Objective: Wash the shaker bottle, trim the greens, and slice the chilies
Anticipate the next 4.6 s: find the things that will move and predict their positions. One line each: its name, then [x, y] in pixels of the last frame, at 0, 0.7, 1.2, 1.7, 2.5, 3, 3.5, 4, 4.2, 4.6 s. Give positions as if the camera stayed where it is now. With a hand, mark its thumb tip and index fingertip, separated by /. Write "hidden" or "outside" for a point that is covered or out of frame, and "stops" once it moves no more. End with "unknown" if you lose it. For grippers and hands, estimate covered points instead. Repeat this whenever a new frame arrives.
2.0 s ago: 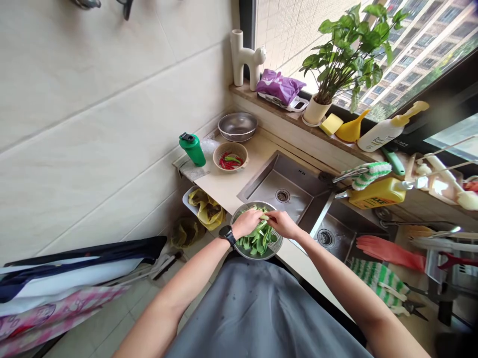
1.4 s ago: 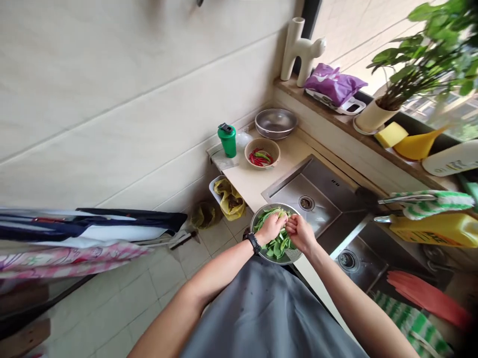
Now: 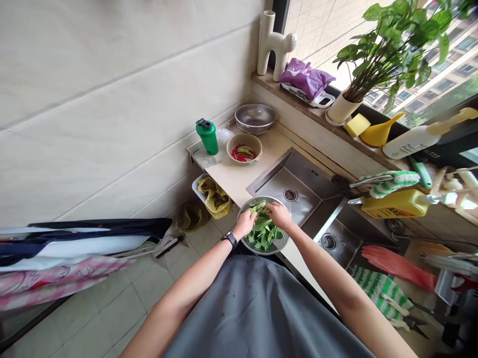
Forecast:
bunch of leafy greens: [258, 223] [262, 220] [265, 222] [259, 224] [258, 224] [244, 218] [263, 226] [269, 235] [269, 236] [264, 224]
left hand: [257, 212]/[256, 218] [263, 209]/[265, 207] [264, 215]/[266, 221] [260, 211]/[259, 220] [256, 211]/[259, 219] [233, 201]/[237, 207] [271, 221]/[267, 222] [266, 232]/[267, 236] [270, 234]/[267, 240] [269, 213]/[267, 220]
right hand: [268, 213]/[266, 211] [267, 210]/[266, 212] [273, 217]/[274, 221] [282, 201]/[287, 212] [269, 217]/[269, 220] [286, 216]/[287, 219] [274, 224]/[275, 228] [273, 231]/[276, 238] [273, 237]/[280, 243] [296, 219]/[291, 222]

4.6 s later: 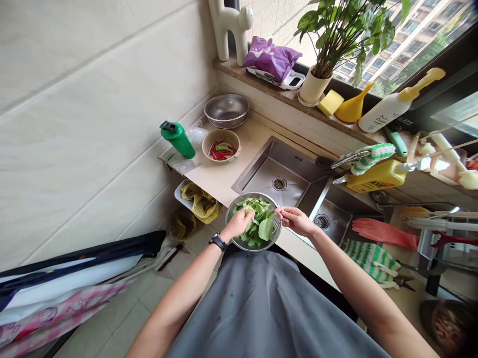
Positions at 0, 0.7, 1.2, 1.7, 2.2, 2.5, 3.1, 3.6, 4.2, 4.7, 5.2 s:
bunch of leafy greens: [251, 223] [254, 219] [261, 226] [259, 233] [256, 226] [260, 226] [263, 227] [257, 227] [245, 224] [249, 224] [251, 224]
left hand: [255, 211]/[254, 218] [258, 211]/[258, 208] [260, 220]/[268, 218] [254, 228]/[258, 233] [261, 215]/[259, 224] [268, 215]/[264, 221] [264, 223]/[271, 222] [262, 221]/[260, 228] [245, 208]/[242, 215] [253, 206]/[254, 213] [255, 217]/[255, 220]
right hand: [282, 213]/[278, 215] [272, 207]/[273, 210] [267, 217]/[270, 223] [261, 228]/[269, 233] [291, 202]/[295, 211] [282, 208]/[279, 209] [269, 222]/[272, 222] [263, 221]/[267, 226] [260, 202]/[258, 204] [253, 215]/[255, 220] [257, 214]/[252, 210]

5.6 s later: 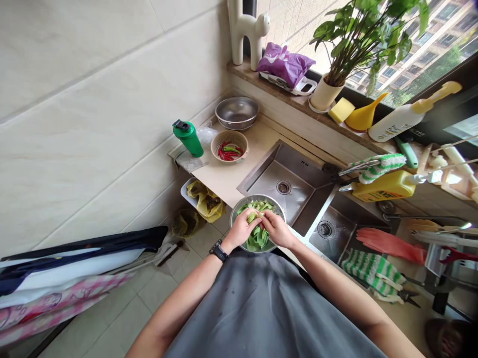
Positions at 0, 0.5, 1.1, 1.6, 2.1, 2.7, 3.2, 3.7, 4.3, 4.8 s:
bunch of leafy greens: [255, 225] [260, 230] [258, 229] [239, 227] [235, 228] [240, 229] [229, 227] [246, 225] [257, 225] [261, 236]
left hand: [262, 219]/[260, 217] [255, 226]/[264, 226] [255, 224]/[261, 226] [235, 212]/[237, 223] [235, 215]/[235, 227] [239, 217]/[238, 229] [227, 214]/[229, 226] [246, 215]/[242, 222] [256, 218]/[258, 217] [256, 232]/[260, 238]
right hand: [260, 215]/[261, 225] [265, 219]/[263, 223] [260, 221]/[267, 226] [218, 195]/[222, 201] [196, 201]/[197, 201] [222, 195]/[219, 196] [214, 194]/[205, 191] [265, 213]/[260, 209] [268, 218]/[265, 221] [266, 232]/[268, 239]

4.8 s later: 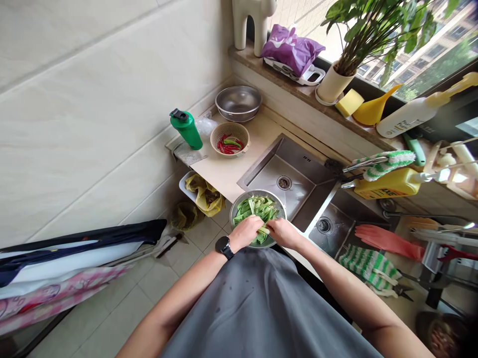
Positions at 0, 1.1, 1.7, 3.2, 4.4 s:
bunch of leafy greens: [261, 232] [256, 217] [254, 224] [255, 221] [262, 224]
left hand: [257, 228]/[261, 234] [260, 210]/[259, 210] [254, 218]/[252, 223] [255, 214]/[254, 210] [257, 220]/[263, 223]
right hand: [266, 228]/[269, 235] [267, 206]/[267, 209] [261, 204]/[260, 204] [282, 197]/[281, 197] [266, 217]/[275, 221]

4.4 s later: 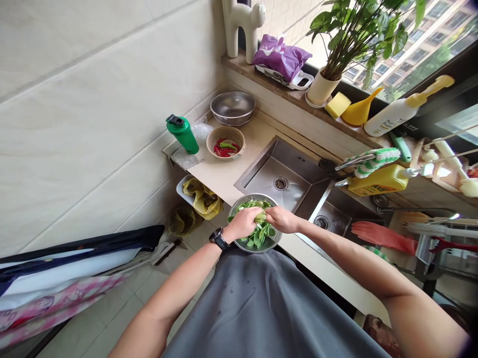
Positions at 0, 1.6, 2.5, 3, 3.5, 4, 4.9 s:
bunch of leafy greens: [259, 224] [238, 224] [247, 220] [250, 220] [248, 219] [252, 222] [255, 220]
left hand: [254, 220]/[260, 222] [239, 209]/[240, 217] [251, 214]/[248, 215] [251, 216]/[251, 212] [250, 215]/[246, 212] [255, 216]/[255, 215] [262, 216]/[261, 216]

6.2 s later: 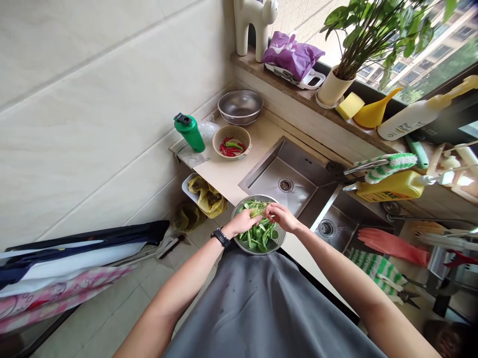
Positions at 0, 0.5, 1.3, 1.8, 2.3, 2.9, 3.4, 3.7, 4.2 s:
bunch of leafy greens: [255, 223] [257, 227] [203, 229] [220, 230] [255, 230] [260, 228] [256, 228] stops
left hand: [263, 216]/[258, 223] [266, 224]/[258, 228] [199, 210]/[204, 218] [224, 213]/[224, 222] [258, 222]/[254, 222] [262, 222]/[263, 222] [260, 224]/[255, 227] [265, 222]/[258, 227] [260, 212]/[259, 221]
right hand: [267, 209]/[267, 214] [263, 222]/[269, 224] [199, 194]/[203, 200] [259, 202]/[258, 202] [268, 214]/[267, 214] [266, 220]/[264, 221] [265, 221]/[268, 223] [268, 220]/[271, 222] [271, 205]/[277, 212]

